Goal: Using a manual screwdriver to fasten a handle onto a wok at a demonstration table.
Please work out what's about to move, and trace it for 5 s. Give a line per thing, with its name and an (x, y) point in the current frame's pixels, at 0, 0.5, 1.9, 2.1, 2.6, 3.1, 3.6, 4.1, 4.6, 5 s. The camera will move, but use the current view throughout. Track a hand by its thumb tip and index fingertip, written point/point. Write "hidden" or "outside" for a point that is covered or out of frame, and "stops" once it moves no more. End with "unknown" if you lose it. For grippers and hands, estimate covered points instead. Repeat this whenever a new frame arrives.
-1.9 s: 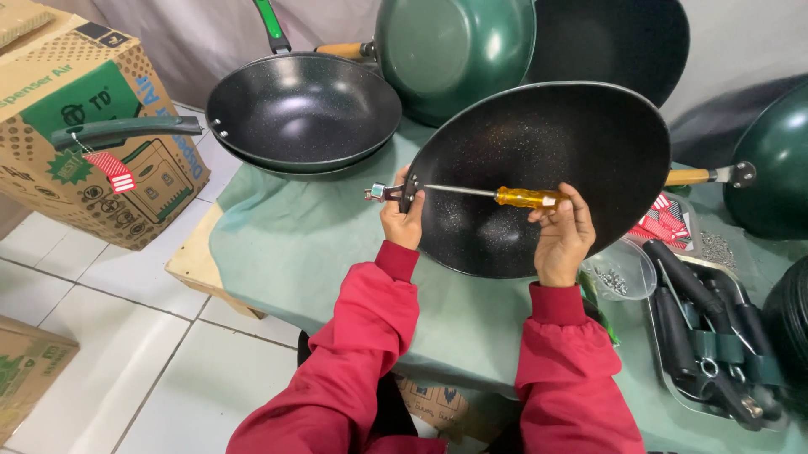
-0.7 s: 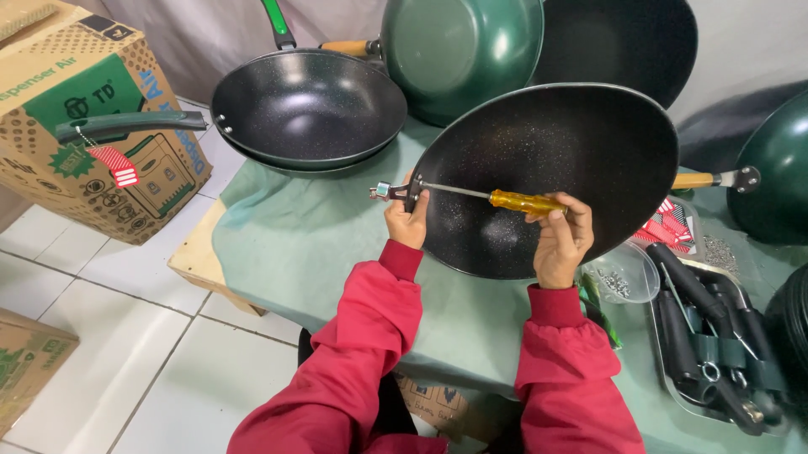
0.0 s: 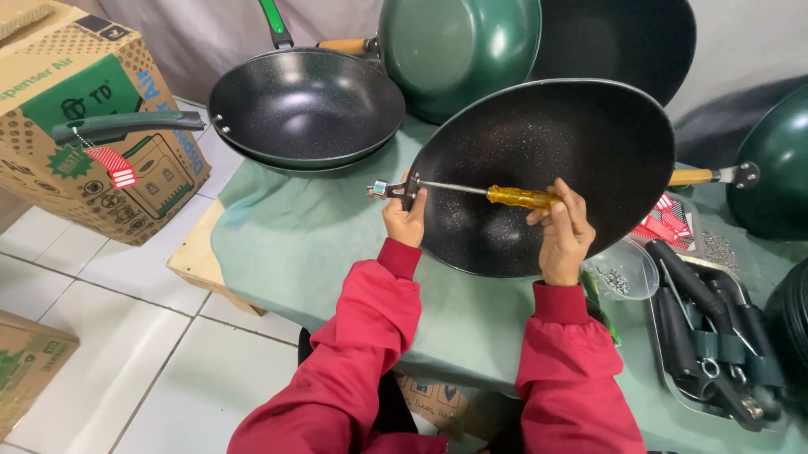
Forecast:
left hand: (423, 185)/(422, 192) (422, 186)/(419, 187) (420, 185)/(419, 193) (420, 187)/(420, 192) (418, 189)/(420, 195) (418, 185)/(418, 187) (418, 190)/(408, 177) (418, 189)/(413, 180) (418, 191)/(405, 168) (417, 190)/(405, 169)
right hand: (557, 202)/(562, 179) (557, 203)/(559, 187) (548, 206)/(553, 182) (550, 207)/(559, 178) (547, 202)/(548, 190) stops

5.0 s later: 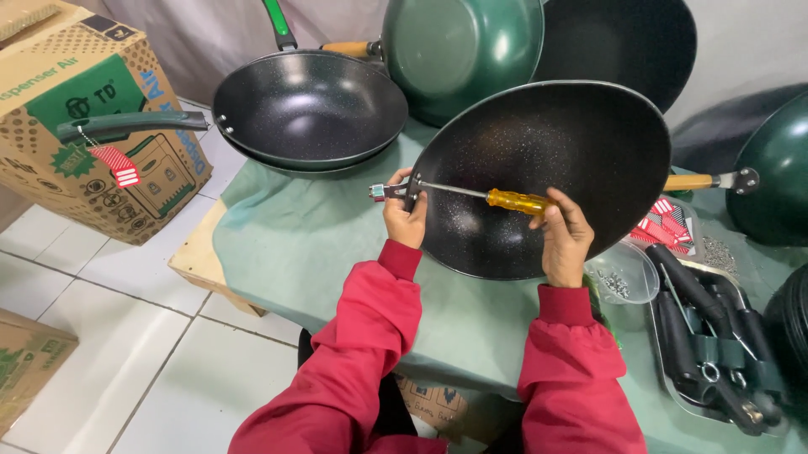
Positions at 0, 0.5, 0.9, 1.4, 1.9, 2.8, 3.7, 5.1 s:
left hand: (422, 191)/(410, 170) (424, 191)/(413, 176) (424, 193)/(414, 177) (421, 192)/(410, 176) (423, 191)/(413, 181) (426, 190)/(418, 185) (424, 197)/(413, 174) (423, 190)/(413, 176)

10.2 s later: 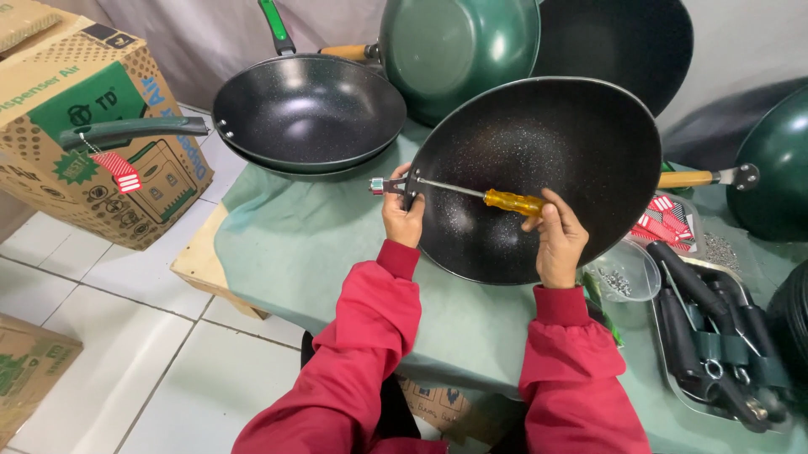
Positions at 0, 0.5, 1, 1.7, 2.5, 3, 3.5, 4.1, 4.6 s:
right hand: (548, 206)/(549, 189) (549, 209)/(566, 182) (552, 207)/(558, 182) (552, 211)/(560, 184) (548, 204)/(548, 186) (556, 206)/(558, 188) (550, 207)/(553, 191) (551, 208)/(553, 193) (547, 212)/(562, 186)

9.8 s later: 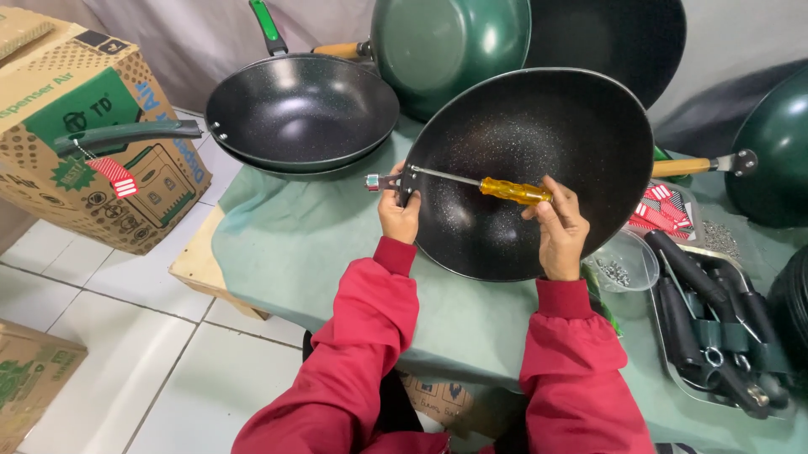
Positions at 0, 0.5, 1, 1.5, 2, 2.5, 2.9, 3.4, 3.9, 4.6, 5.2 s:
right hand: (541, 201)/(550, 178) (545, 199)/(549, 181) (544, 200)/(553, 177) (544, 200)/(549, 181) (547, 200)/(554, 180) (546, 200)/(556, 178) (549, 201)/(559, 176) (550, 199)/(559, 175) (562, 200)/(566, 176) (558, 201)/(566, 176) (551, 199)/(560, 177)

